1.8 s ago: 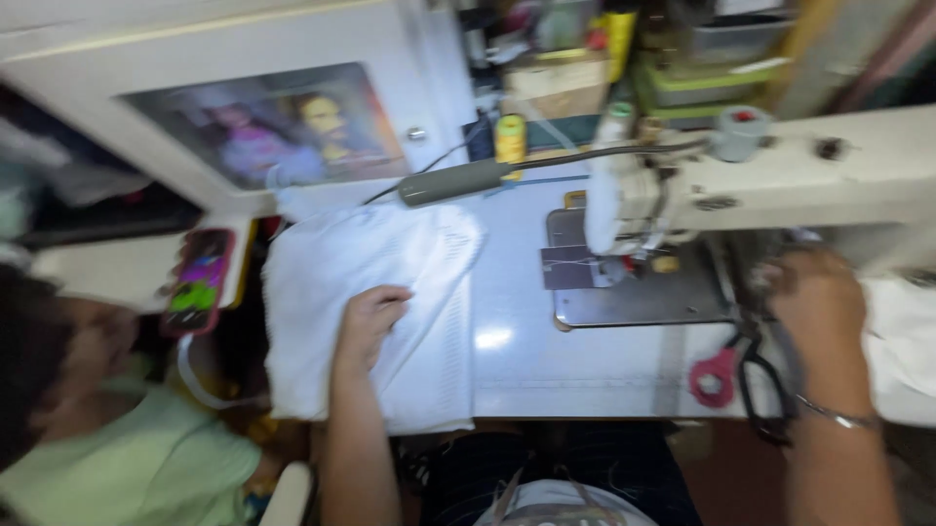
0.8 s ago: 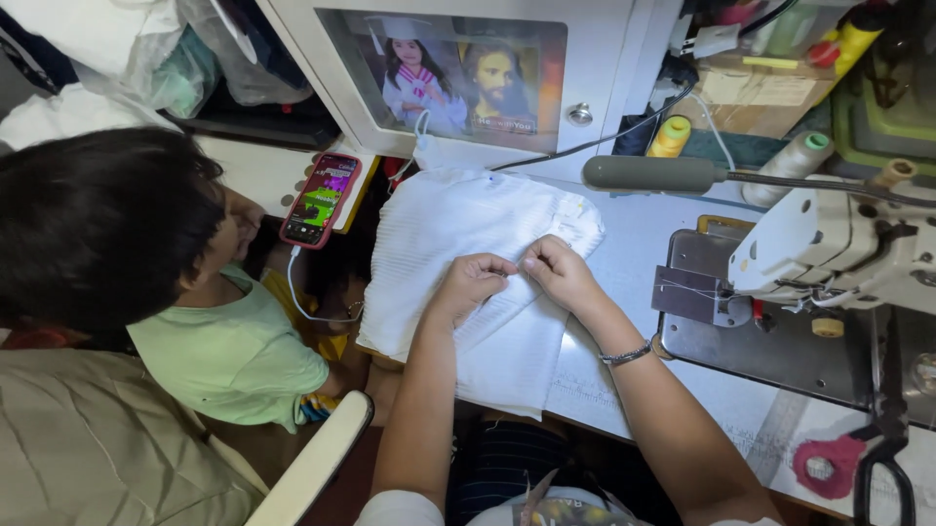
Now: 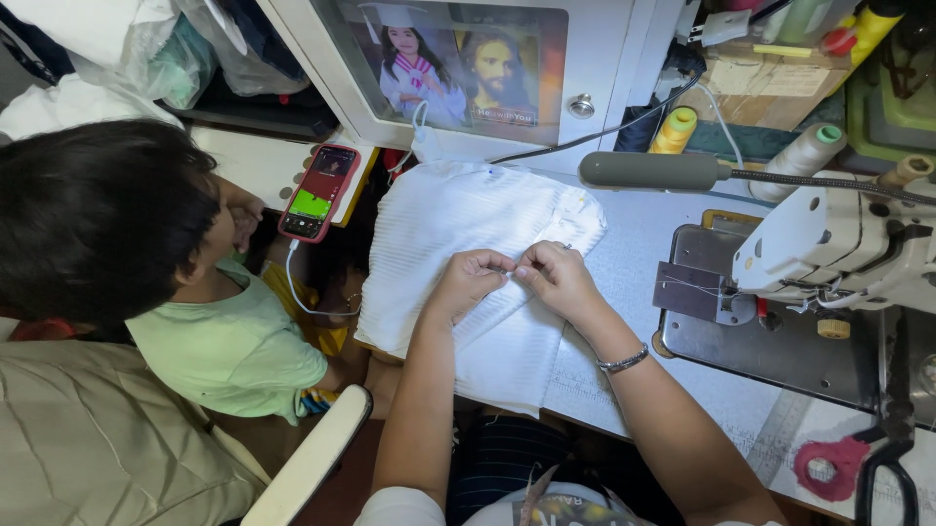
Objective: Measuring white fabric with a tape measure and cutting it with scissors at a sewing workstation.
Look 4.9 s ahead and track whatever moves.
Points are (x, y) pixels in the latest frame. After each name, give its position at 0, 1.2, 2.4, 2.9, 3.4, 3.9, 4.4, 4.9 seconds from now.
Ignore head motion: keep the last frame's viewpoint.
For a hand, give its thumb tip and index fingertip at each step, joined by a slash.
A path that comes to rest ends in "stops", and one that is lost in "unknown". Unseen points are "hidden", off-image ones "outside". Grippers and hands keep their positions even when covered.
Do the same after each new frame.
white ribbed fabric: (471, 275) (472, 274) (466, 273) (471, 275) (484, 273) (492, 279) (508, 293) (528, 296)
small sewing pin: (513, 270) (517, 267) (579, 227) hidden hidden hidden hidden (696, 255)
left hand: (506, 282)/(514, 266) (507, 287)/(512, 245) (510, 316)/(517, 269) (514, 317)/(517, 313) (577, 484)/(553, 462) (500, 394)/(481, 314) (550, 441)/(553, 441) (588, 439)/(600, 422)
right hand: (516, 267)/(522, 269) (521, 264)/(530, 270) (579, 235)/(574, 222) (599, 222)/(595, 214) (657, 242)/(627, 211) (659, 257)/(632, 211) (679, 232)/(656, 187) (669, 408)/(653, 399)

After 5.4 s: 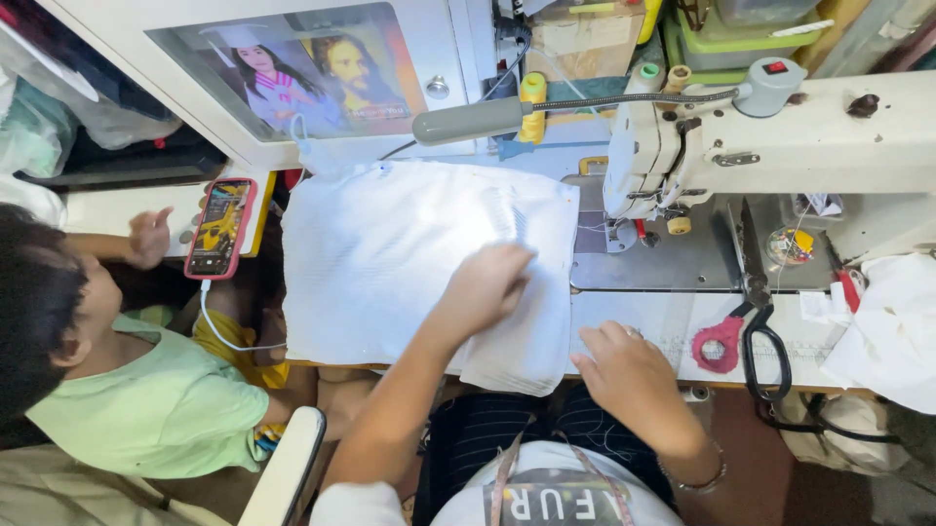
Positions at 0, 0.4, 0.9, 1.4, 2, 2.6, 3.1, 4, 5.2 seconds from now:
white ribbed fabric: (429, 270) (426, 275) (406, 275) (394, 281) (387, 275) stops
left hand: (521, 279)/(532, 260) (558, 207)/(564, 195) (427, 181)/(420, 155) (307, 270)/(291, 239) (432, 303)/(422, 267) (457, 339)/(448, 291) (454, 333)/(446, 294) (454, 279)/(462, 277) (457, 278)/(460, 270)
right hand: (576, 358)/(587, 351) (577, 348)/(593, 315) (522, 318)/(524, 305) (521, 267)/(513, 252) (504, 264)/(502, 253) (504, 275)/(504, 278) (509, 278)/(497, 273) (513, 286)/(511, 281) (489, 272)/(493, 274)

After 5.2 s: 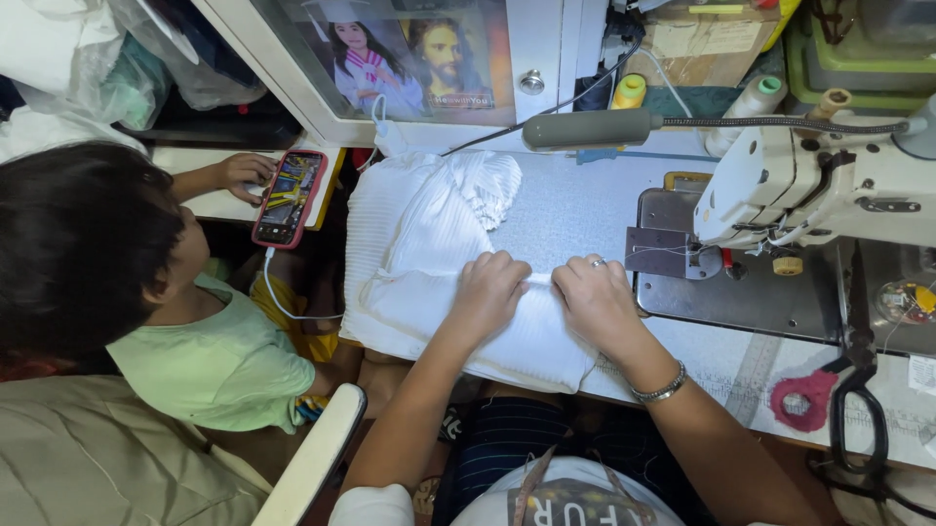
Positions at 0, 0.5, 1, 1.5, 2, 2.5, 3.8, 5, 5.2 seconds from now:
white ribbed fabric: (449, 273) (449, 274) (450, 273) (450, 273) (450, 274) (449, 274) (518, 278) (504, 272) (510, 270)
left hand: (521, 286)/(526, 279) (522, 283)/(527, 279) (523, 285)/(529, 275) (530, 291)/(536, 276) (533, 292)/(536, 276) (507, 281)/(509, 277) (619, 210)/(628, 184) (640, 286)/(662, 256) (659, 283)/(667, 248)
right hand: (555, 286)/(559, 288) (554, 287)/(555, 281) (556, 288)/(558, 285) (557, 286)/(559, 283) (553, 286)/(553, 282) (559, 281)/(561, 279) (694, 339)/(690, 334) (660, 355)/(649, 335) (666, 360)/(657, 337)

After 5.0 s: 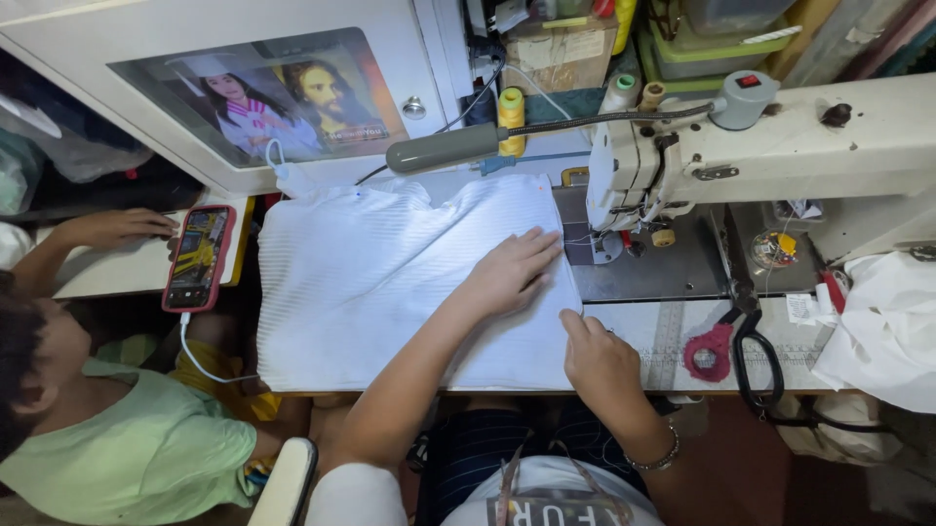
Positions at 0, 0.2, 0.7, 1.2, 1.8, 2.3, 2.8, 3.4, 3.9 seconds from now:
left hand: (550, 275)/(564, 245) (565, 270)/(568, 237) (556, 238)/(551, 199) (562, 268)/(556, 216) (580, 313)/(560, 239) stops
right hand: (578, 336)/(566, 320) (584, 339)/(574, 320) (582, 350)/(578, 320) (587, 354)/(580, 319) (578, 355)/(582, 324) (583, 363)/(584, 331) (793, 263)/(792, 261) (801, 269)/(766, 247) (798, 239)/(789, 230)

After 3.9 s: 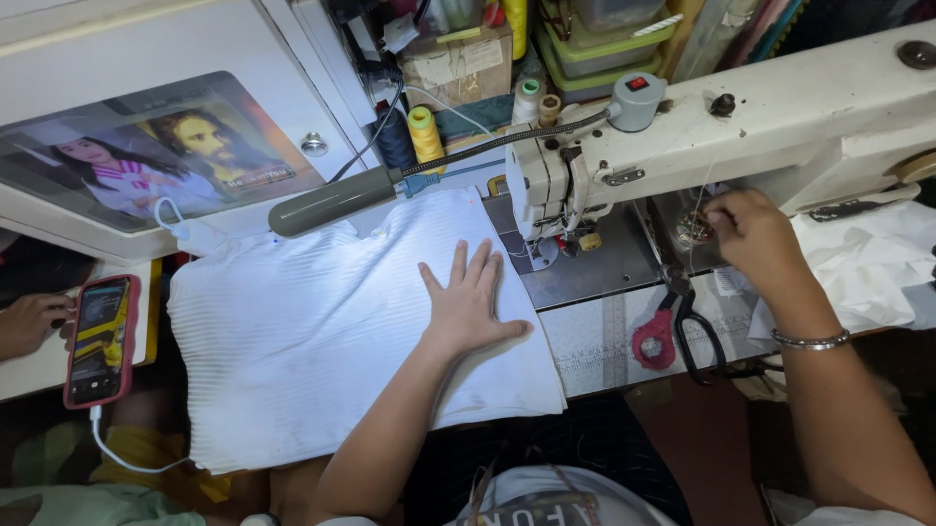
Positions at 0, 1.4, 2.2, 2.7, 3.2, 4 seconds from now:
small sewing pin: (703, 218) (534, 333) (533, 335) (525, 329) stops
left hand: (532, 328)/(497, 253) (517, 323)/(494, 257) (516, 325)/(493, 258) (503, 320)/(494, 257) (504, 330)/(494, 257) (506, 330)/(495, 259)
right hand: (716, 219)/(706, 211) (535, 322)/(533, 326) (537, 323)/(534, 330) (528, 327)/(525, 330) (526, 326)/(523, 329) (528, 350)/(529, 354)

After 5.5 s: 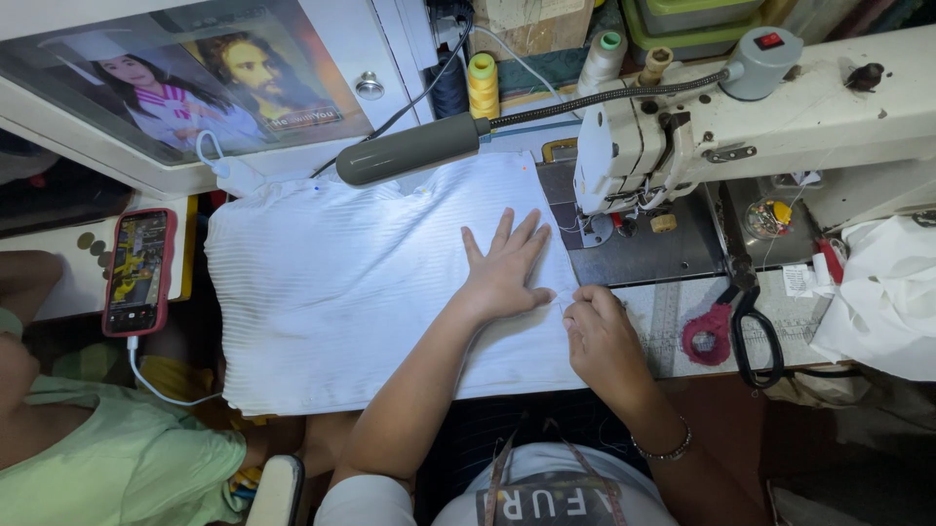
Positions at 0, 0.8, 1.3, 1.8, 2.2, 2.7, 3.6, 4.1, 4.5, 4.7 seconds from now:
small sewing pin: (566, 307) (561, 306) (562, 305) (561, 302) (561, 300) (557, 292) (559, 291) (552, 287) (548, 286) hidden
left hand: (551, 297)/(545, 230) (547, 298)/(540, 230) (546, 297)/(537, 229) (545, 297)/(536, 228) (544, 296)/(534, 227) (538, 278)/(530, 227) (534, 274)/(523, 221) (532, 276)/(523, 222) (531, 275)/(523, 221) (523, 257)/(521, 211)
right hand: (567, 321)/(569, 324) (560, 320)/(560, 322) (559, 317)/(564, 319) (557, 308)/(565, 315) (559, 310)/(564, 317) (554, 300)/(561, 311) (556, 297)/(563, 307) (546, 297)/(554, 303) (542, 296)/(553, 294) (543, 333)/(550, 305)

